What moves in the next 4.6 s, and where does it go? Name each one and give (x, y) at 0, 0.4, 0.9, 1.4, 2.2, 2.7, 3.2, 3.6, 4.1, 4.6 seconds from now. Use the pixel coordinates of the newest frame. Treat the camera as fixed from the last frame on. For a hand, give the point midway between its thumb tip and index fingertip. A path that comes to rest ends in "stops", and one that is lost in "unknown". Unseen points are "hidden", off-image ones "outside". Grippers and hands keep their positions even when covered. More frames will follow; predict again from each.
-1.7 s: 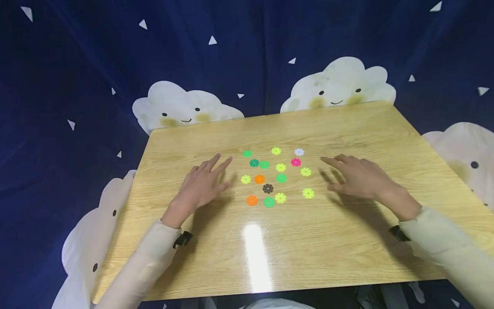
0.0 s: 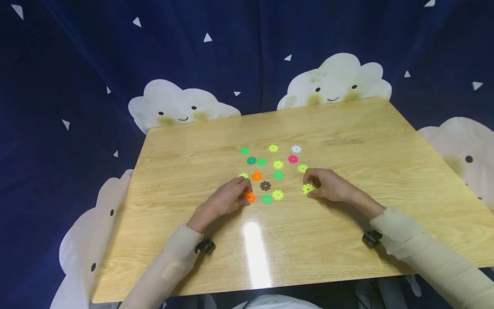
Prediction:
orange snowflake building disc: (250, 197) (251, 199) (256, 182) (260, 169) (272, 166) (276, 169) (275, 170) (275, 170) (275, 171) (271, 169)
yellow snowflake building disc: (308, 189) (303, 183) (293, 171) (291, 165) (287, 160) (288, 164) (286, 166) (285, 167) (285, 168) (281, 166)
left hand: (252, 199) (254, 200) (260, 182) (263, 166) (275, 162) stops
right hand: (308, 191) (304, 189) (296, 173) (294, 167) (292, 162) (292, 166) (290, 168) stops

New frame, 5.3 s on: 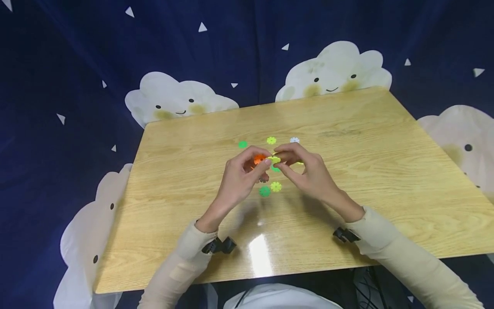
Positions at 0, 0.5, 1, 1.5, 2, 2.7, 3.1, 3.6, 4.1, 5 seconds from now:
yellow snowflake building disc: (276, 186) (276, 186) (276, 186) (275, 187) (278, 187) (273, 180) (280, 167) (292, 153) (298, 152) (290, 157)
right hand: (279, 160) (285, 157) (280, 183) (277, 188) (279, 189) (275, 184) (284, 165) (294, 150) (300, 149) (294, 155)

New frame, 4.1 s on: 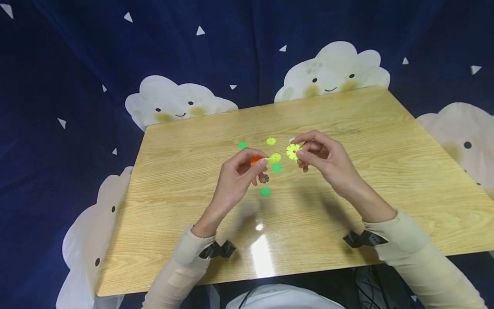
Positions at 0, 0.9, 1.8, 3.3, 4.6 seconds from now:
yellow snowflake building disc: (293, 152) (286, 157) (281, 161) (277, 163) (274, 162)
right hand: (298, 149) (292, 155) (287, 158) (287, 164) (287, 157)

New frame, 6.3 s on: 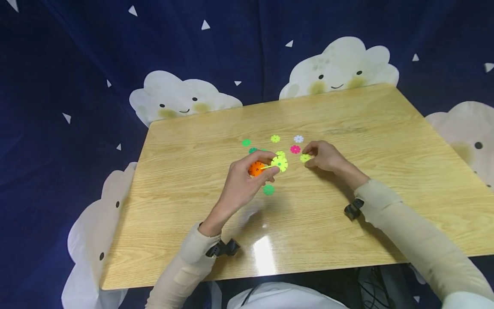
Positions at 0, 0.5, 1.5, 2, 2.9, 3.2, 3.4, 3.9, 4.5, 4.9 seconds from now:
yellow snowflake building disc: (306, 158) (306, 159) (297, 161) (292, 154) (300, 150) (296, 154) (294, 155) (292, 156) (293, 162) (293, 159)
right hand: (307, 160) (307, 160) (298, 165) (293, 158) (302, 152) (299, 157) (296, 159) (294, 160) (301, 161) (299, 160)

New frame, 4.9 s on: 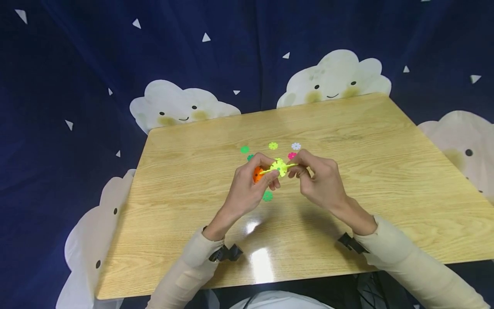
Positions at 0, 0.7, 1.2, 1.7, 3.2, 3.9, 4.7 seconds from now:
orange snowflake building disc: (259, 174) (256, 180) hidden hidden (256, 192) stops
yellow snowflake building disc: (267, 171) (262, 180) hidden hidden (257, 182) (258, 183) hidden
yellow snowflake building disc: (279, 167) (272, 174) (266, 173) (260, 170) stops
yellow snowflake building disc: (291, 165) (283, 168) (280, 170) (271, 164) (261, 157) stops
green snowflake building disc: (267, 196) (267, 196) (267, 196) (267, 196) (273, 199) (275, 206) (278, 176)
left hand: (280, 170) (284, 170) (282, 170) (274, 165) (263, 158) stops
right hand: (296, 165) (284, 171) (283, 171) (287, 157) (273, 200) (272, 202) (279, 173)

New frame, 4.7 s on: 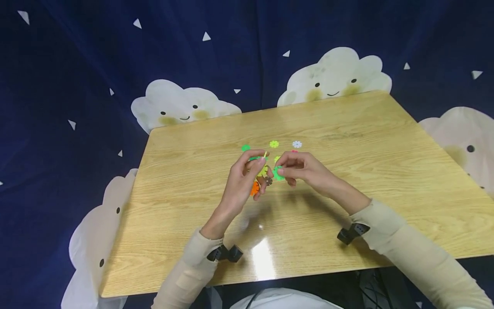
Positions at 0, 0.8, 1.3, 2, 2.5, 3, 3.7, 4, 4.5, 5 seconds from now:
orange snowflake building disc: (255, 188) (256, 190) (257, 191) (255, 194) (255, 195) (256, 195) (264, 200) (262, 204) stops
yellow snowflake building disc: (263, 171) (264, 173) (265, 176) (263, 178) (263, 179) (263, 180) (269, 181) (265, 184) stops
yellow snowflake building disc: (265, 155) (267, 159) (269, 164) (268, 166) (269, 166) (269, 168) (272, 170) (266, 173) (264, 176) (261, 174)
green snowflake building disc: (279, 173) (278, 151) (274, 155) (272, 158) (272, 159) (271, 158) (272, 162) (268, 164) (265, 166) (262, 163)
left hand: (267, 157) (270, 160) (272, 163) (271, 166) (272, 166) (272, 166) (272, 164) (270, 159) (270, 167) (267, 168)
right hand: (280, 171) (280, 148) (275, 152) (275, 156) (274, 158) (274, 157) (271, 158) (266, 159) (267, 160) (277, 149)

